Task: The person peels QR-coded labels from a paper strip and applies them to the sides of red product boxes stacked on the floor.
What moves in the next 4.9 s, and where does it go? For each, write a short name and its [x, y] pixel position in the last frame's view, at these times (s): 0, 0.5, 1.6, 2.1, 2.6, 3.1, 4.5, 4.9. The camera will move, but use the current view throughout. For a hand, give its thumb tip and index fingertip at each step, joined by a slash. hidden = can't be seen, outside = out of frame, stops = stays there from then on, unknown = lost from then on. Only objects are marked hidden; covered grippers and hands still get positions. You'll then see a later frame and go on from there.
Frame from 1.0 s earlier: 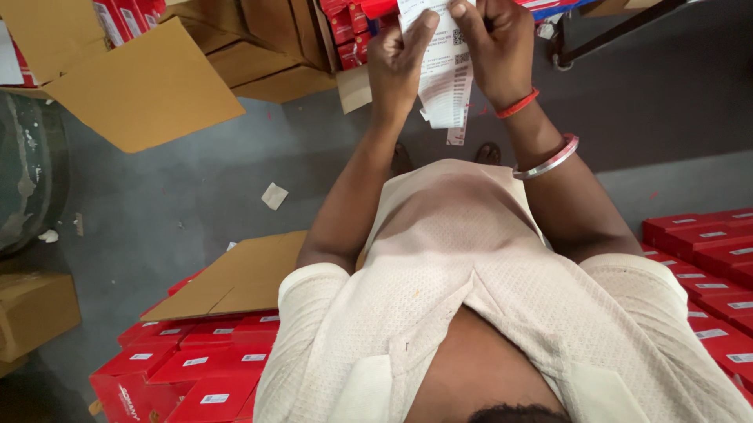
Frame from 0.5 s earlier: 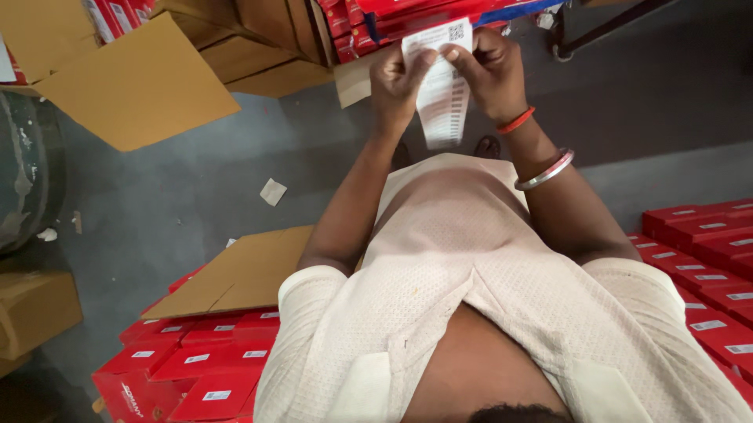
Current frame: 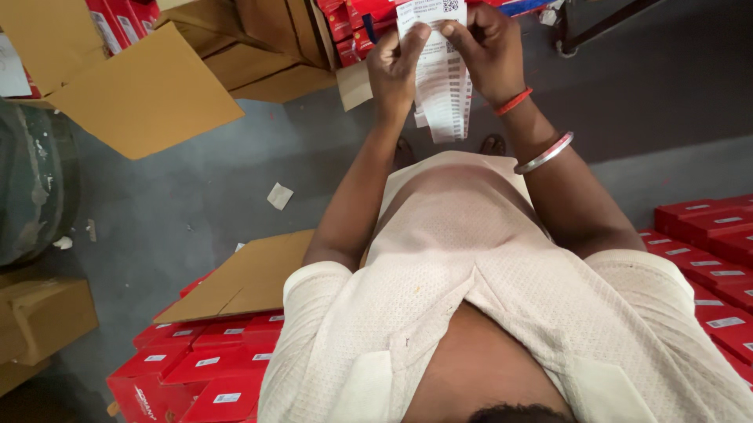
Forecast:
left hand: [422, 31]/[423, 48] [422, 17]/[418, 52] [427, 44]/[430, 46] [419, 36]/[427, 56] [426, 36]/[430, 44] [423, 46]/[427, 49] [416, 24]/[424, 40] [420, 32]/[425, 49]
right hand: [444, 25]/[453, 36] [445, 0]/[466, 29] [445, 45]/[448, 46] [441, 35]/[450, 42] [442, 17]/[466, 41] [442, 49]/[445, 53] [448, 21]/[448, 27] [451, 18]/[449, 32]

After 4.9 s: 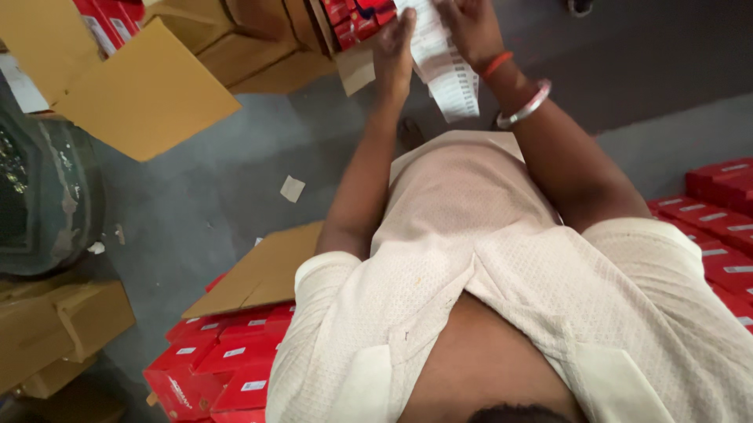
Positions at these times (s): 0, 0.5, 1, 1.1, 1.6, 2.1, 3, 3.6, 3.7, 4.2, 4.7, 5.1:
white paper strip of QR labels: [444, 63] [436, 86] [421, 103] [421, 103] [428, 109] [420, 109] [437, 86] [438, 79] [438, 80] [442, 78] [439, 73] [442, 84]
white QR-coded label: hidden [421, 27] [442, 26] [442, 25] hidden hidden hidden hidden hidden hidden hidden hidden
left hand: [408, 15]/[416, 32] [411, 43]/[419, 45] [401, 65]/[398, 86] [401, 67]/[399, 88] [413, 81]/[413, 96] [405, 84]/[406, 99] [418, 56]/[421, 53] [430, 55]/[430, 50] [429, 53]/[427, 51] [428, 45]/[428, 44] [416, 23]/[416, 35] [424, 47]/[425, 46]
right hand: outside/[439, 11] [433, 29]/[443, 22] [451, 22]/[454, 20] [445, 22]/[450, 17] outside outside [436, 60]/[438, 56] [447, 47]/[453, 51] [446, 45]/[453, 52] [439, 34]/[441, 33] [431, 15]/[442, 24] [436, 41]/[444, 30]

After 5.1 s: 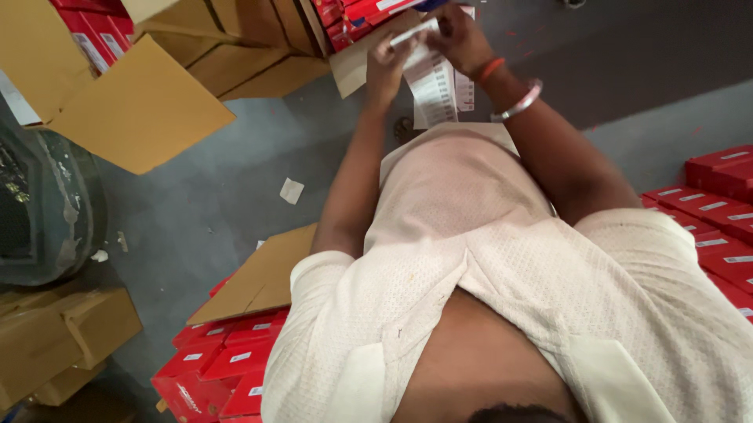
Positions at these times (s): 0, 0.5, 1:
white paper strip of QR labels: [432, 78] [429, 115] [422, 132]
left hand: [411, 41]/[413, 39] [421, 105]/[413, 111] [420, 127]/[419, 127]
right hand: [423, 35]/[431, 23] [405, 57]/[401, 27] [472, 36]/[467, 18]

